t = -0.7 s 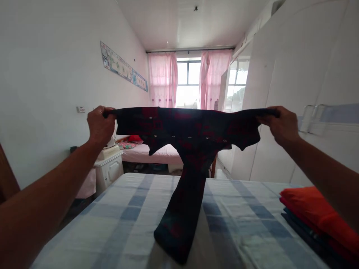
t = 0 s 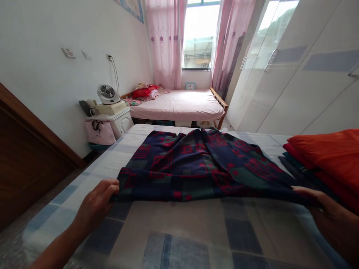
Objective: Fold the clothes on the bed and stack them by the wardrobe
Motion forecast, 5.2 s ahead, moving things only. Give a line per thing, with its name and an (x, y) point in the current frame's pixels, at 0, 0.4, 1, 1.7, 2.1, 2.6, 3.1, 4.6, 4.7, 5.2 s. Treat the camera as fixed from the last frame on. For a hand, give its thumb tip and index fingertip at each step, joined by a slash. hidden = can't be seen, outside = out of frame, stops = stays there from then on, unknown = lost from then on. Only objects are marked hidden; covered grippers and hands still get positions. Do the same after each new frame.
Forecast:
navy shirt with red and green pattern: (199, 168) (202, 172) (201, 168) (198, 168) (198, 168) (198, 168) (198, 168) (207, 170) (206, 171) (197, 171)
left hand: (113, 193)/(119, 193) (120, 172)/(124, 170) (152, 133)/(150, 130) (142, 146)/(138, 142) (136, 157)/(133, 153) (131, 178)/(128, 167) (128, 193)/(136, 176) (222, 139)/(224, 140) (221, 138)/(222, 139) (176, 164)/(179, 166)
right hand: (299, 201)/(291, 187) (274, 184)/(264, 172) (212, 180)/(205, 175) (212, 181)/(205, 175) (211, 178)/(206, 175) (212, 180)/(205, 177) (259, 181)/(251, 175) (256, 195)/(254, 200) stops

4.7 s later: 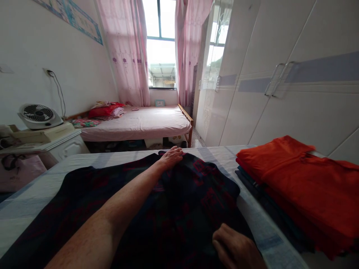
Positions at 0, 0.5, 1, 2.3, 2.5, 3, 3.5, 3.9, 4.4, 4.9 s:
navy shirt with red and green pattern: (160, 213) (139, 225) (130, 231) (131, 219) (133, 214) (144, 219) (143, 208) (142, 209) (141, 232) (143, 235)
left hand: (179, 160)/(181, 161) (98, 227)/(108, 226) outside/(69, 261) (166, 208)/(167, 206) (159, 197)/(163, 198) (122, 196)/(128, 187) (92, 176)/(103, 167) (91, 172)/(95, 170) (39, 235)/(57, 225) (35, 261)/(48, 250)
right hand: (216, 240)/(216, 249) (217, 242)/(214, 248) (224, 234)/(220, 238) (212, 250)/(208, 251) (215, 252)/(211, 256) (188, 192)/(185, 186) (183, 153)/(185, 152) (184, 150)/(183, 150) (209, 189)/(203, 184) (207, 184)/(201, 182)

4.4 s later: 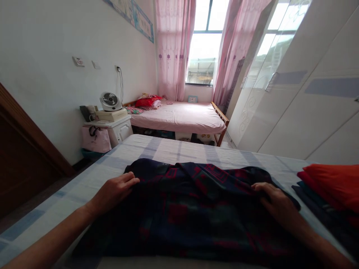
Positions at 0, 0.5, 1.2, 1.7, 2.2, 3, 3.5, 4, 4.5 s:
navy shirt with red and green pattern: (194, 208) (195, 211) (189, 210) (196, 212) (196, 210) (202, 206) (199, 210) (193, 209) (193, 209)
left hand: (134, 183)/(140, 180) (135, 198)/(138, 194) (147, 162)/(148, 163) (145, 161)/(146, 164) (141, 161)/(142, 160) (136, 163)/(138, 159) unknown
right hand: (261, 195)/(253, 188) (259, 189)/(250, 185) (193, 159)/(191, 161) (253, 156)/(248, 156) (230, 173)/(223, 166) (223, 174)/(221, 172) (223, 174)/(221, 171) (227, 166)/(227, 168) (232, 169)/(229, 166)

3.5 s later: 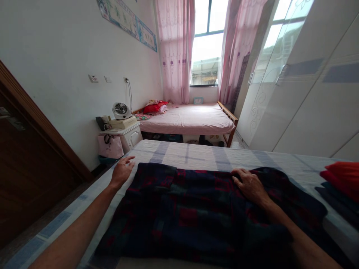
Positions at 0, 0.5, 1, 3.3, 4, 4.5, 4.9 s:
navy shirt with red and green pattern: (210, 213) (204, 212) (204, 212) (204, 213) (201, 211) (198, 207) (193, 208)
right hand: (234, 176)/(231, 172) (238, 167)/(238, 169) (243, 170)/(240, 167) (249, 171)/(245, 173) (239, 177)/(235, 167) (273, 175)/(261, 166) (291, 184)/(291, 178)

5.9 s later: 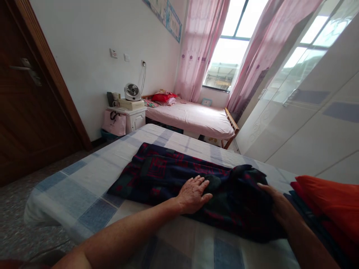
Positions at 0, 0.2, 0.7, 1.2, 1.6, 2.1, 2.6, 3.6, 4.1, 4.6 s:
navy shirt with red and green pattern: (196, 185) (179, 179) (153, 177) (164, 173) (189, 188) (192, 200) (192, 199) (198, 195) (197, 194) (197, 198)
left hand: (213, 197)/(209, 182) (202, 196)/(200, 180) (123, 207)/(125, 204) (146, 164)/(148, 162) (171, 154)/(172, 153) (177, 163)/(176, 161) (180, 157)/(182, 155) unknown
right hand: (252, 185)/(252, 181) (214, 145)/(216, 140) (172, 152)/(178, 145) (183, 153)/(184, 154) (224, 196)/(219, 199) (226, 181)/(226, 183) (223, 169)/(223, 174) (226, 175)/(227, 175) (225, 169)/(225, 165) (232, 170)/(230, 170)

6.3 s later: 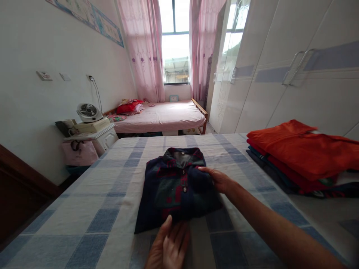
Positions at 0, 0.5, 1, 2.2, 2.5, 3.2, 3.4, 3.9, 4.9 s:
navy shirt with red and green pattern: (177, 188) (174, 188) (206, 147) (304, 143) stops
right hand: (198, 170)/(197, 171) (195, 169)/(192, 170) (254, 134)/(253, 126) (220, 173)/(215, 160) (209, 171)/(206, 165) (209, 172)/(206, 165) (209, 172)/(206, 165) (209, 173)/(206, 165) (279, 130)/(282, 125)

